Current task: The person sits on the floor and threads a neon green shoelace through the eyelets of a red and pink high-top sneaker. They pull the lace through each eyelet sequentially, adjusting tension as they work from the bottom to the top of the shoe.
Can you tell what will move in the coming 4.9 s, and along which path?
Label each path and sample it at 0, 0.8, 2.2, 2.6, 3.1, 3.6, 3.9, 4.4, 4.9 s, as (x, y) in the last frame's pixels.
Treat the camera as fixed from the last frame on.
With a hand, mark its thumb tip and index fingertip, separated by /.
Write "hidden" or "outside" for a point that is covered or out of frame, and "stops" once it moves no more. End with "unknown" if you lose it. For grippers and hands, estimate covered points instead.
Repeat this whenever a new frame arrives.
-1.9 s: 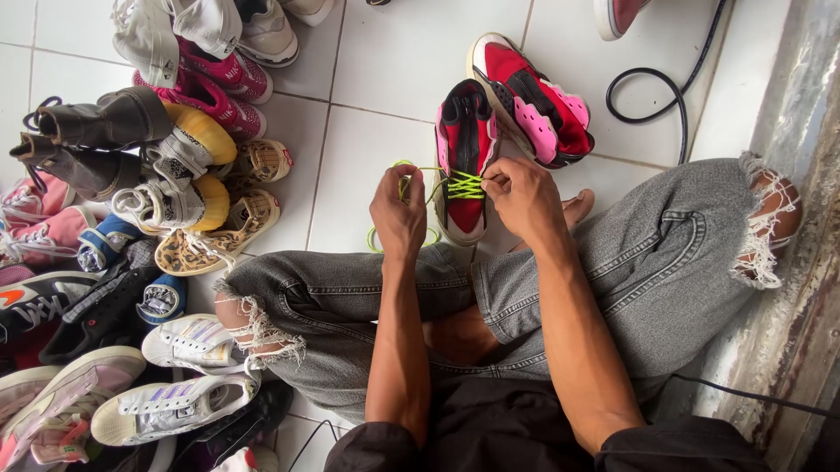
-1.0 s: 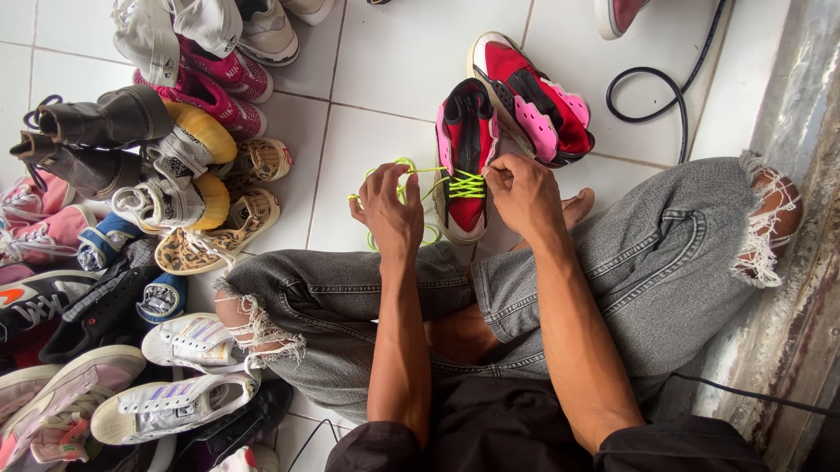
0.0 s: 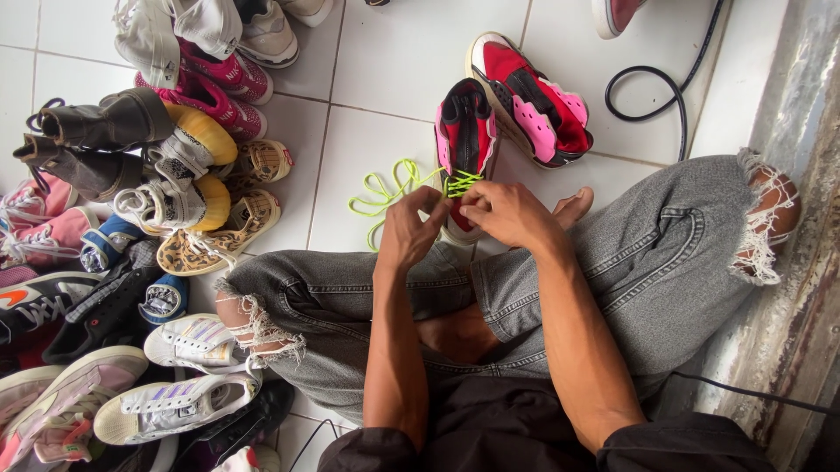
neon green shoelace: (454, 184) (459, 185) (452, 191) (455, 187) (458, 187) (462, 180) (471, 184) stops
left hand: (450, 199)/(447, 207) (456, 199)/(450, 165) (473, 214)/(472, 214) (447, 206)/(430, 179) (460, 195)/(460, 176) (475, 190)/(475, 181) (459, 176)/(460, 171) (469, 171)/(469, 167) (469, 172)/(472, 167)
right hand: (468, 211)/(466, 208) (477, 193)/(470, 186) (469, 174)/(475, 218) (487, 160)/(487, 200) (483, 183)/(472, 184) (492, 184)/(487, 185) (481, 169)/(489, 167) (489, 168)/(487, 168) (494, 168)/(491, 168)

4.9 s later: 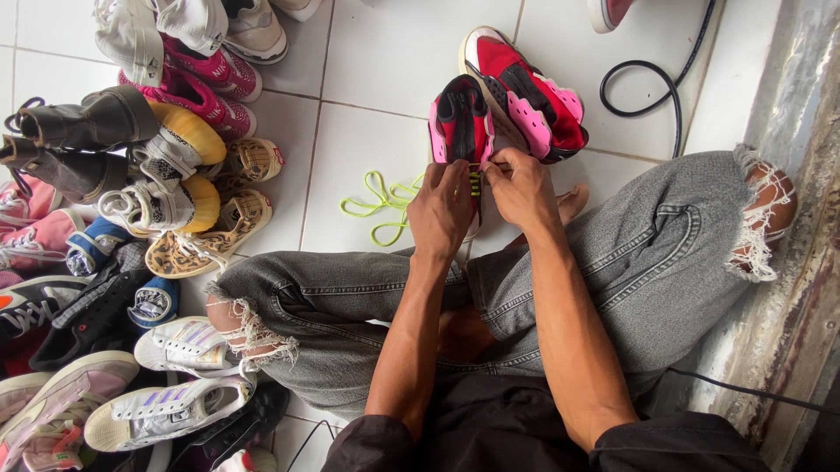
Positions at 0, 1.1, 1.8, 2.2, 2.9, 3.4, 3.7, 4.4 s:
neon green shoelace: (472, 184) (389, 201) (390, 201) (391, 200) (461, 180) stops
left hand: (464, 171)/(468, 165) (470, 169)/(476, 165) (468, 174)/(476, 164) (470, 173)/(480, 165) (411, 172)/(413, 158) (400, 175)/(401, 158) (397, 175)/(397, 159) (413, 179)/(410, 158)
right hand: (490, 166)/(487, 166) (492, 166)/(489, 161) (489, 167)/(488, 161) (491, 168)/(488, 162) (554, 126)/(549, 134) (505, 158)/(506, 177) (549, 131)/(555, 150) (579, 124)/(564, 130)

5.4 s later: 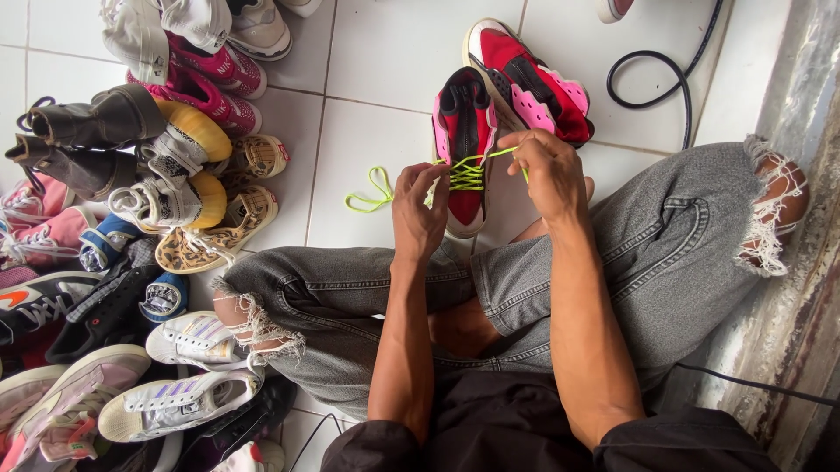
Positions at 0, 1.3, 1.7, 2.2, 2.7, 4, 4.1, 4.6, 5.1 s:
neon green shoelace: (465, 174) (457, 167) (460, 178) (458, 187) (463, 203) (462, 189) (464, 185) (457, 171) (462, 178)
left hand: (444, 175)/(449, 167) (500, 200)/(493, 186) (431, 182)/(435, 180) (376, 202)/(394, 205) (441, 232)/(457, 229) (484, 218)/(491, 217) (462, 202)/(467, 202) (465, 187)/(460, 194) (452, 151)/(436, 149)
right hand: (515, 148)/(514, 168) (489, 167)/(474, 157) (540, 130)/(526, 117) (490, 194)/(479, 194) (483, 214)/(459, 172) (547, 144)/(528, 158) (555, 142)/(538, 157) (464, 201)/(454, 177) (481, 167)/(478, 160)

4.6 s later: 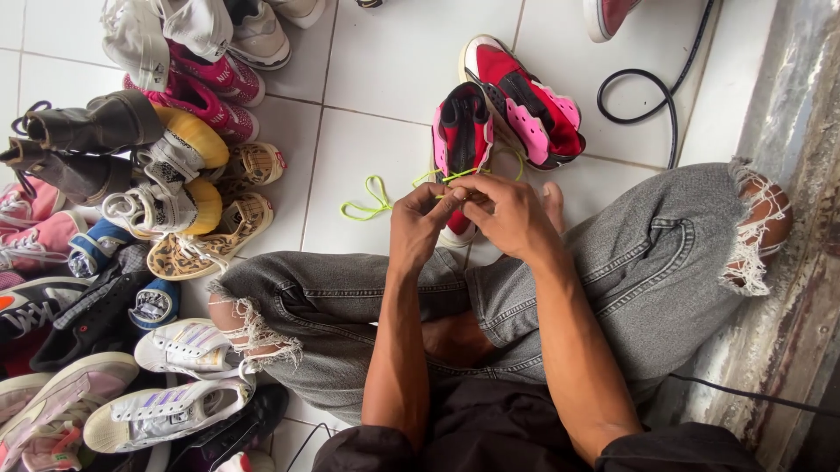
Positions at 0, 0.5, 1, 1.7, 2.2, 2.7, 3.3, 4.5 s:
left hand: (465, 192)/(459, 198) (452, 156)/(436, 154) (447, 155)/(444, 153) (444, 156)/(444, 153) (445, 156)/(446, 154) (443, 155)/(443, 155) (439, 153)/(446, 148) (447, 173)/(443, 172)
right hand: (464, 205)/(455, 181) (480, 173)/(477, 166) (464, 166)/(464, 164) (464, 160)/(466, 160) (466, 163)/(467, 160) (462, 160)/(462, 157) (465, 163)/(461, 152) (489, 187)/(495, 185)

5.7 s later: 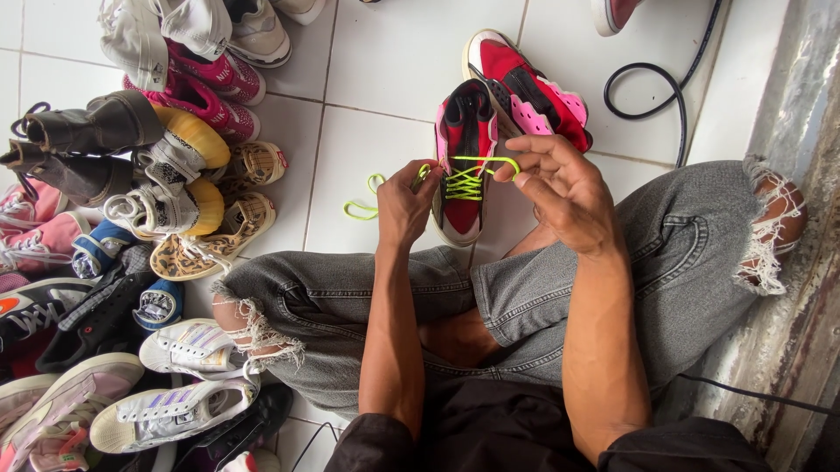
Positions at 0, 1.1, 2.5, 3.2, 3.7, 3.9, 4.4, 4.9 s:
left hand: (440, 173)/(439, 167) (392, 163)/(408, 171) (394, 163)/(402, 171) (440, 165)/(434, 153) (441, 158)/(438, 160) (435, 159)/(433, 160) (446, 184)/(439, 187) (458, 214)/(471, 204)
right hand: (517, 178)/(508, 142) (520, 172)/(510, 154) (503, 171)/(497, 158) (489, 169)/(491, 167) (482, 162)/(495, 163) (482, 163)/(494, 164) (476, 183)/(483, 182) (486, 174)/(480, 173)

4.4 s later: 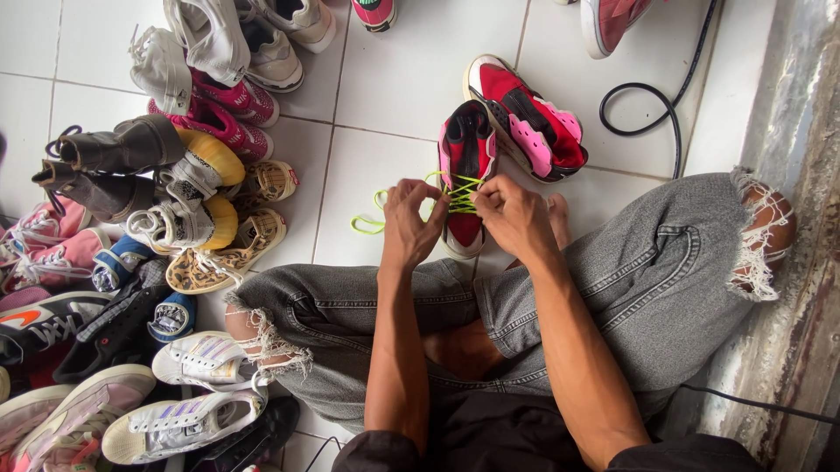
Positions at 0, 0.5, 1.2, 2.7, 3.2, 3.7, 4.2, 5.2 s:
neon green shoelace: (461, 197) (463, 198) (464, 204) (466, 199) (463, 190) (463, 187) (475, 193) (412, 188)
red and pink high-top sneaker: (466, 176) (466, 176) (466, 176) (466, 176) (466, 176) (466, 176) (466, 176) (467, 157)
left hand: (445, 199)/(439, 202) (456, 227)/(469, 217) (483, 223)/(480, 189) (448, 208)/(454, 198) (479, 215)/(478, 206) (482, 211)/(482, 201) (467, 183)/(469, 176) (477, 175)/(476, 175)
right hand: (474, 197)/(481, 197) (482, 189)/(477, 188) (495, 211)/(484, 209) (504, 188)/(496, 182) (486, 210)/(485, 206) (485, 196)/(486, 212) (494, 177)/(504, 179) (489, 172)/(489, 172)

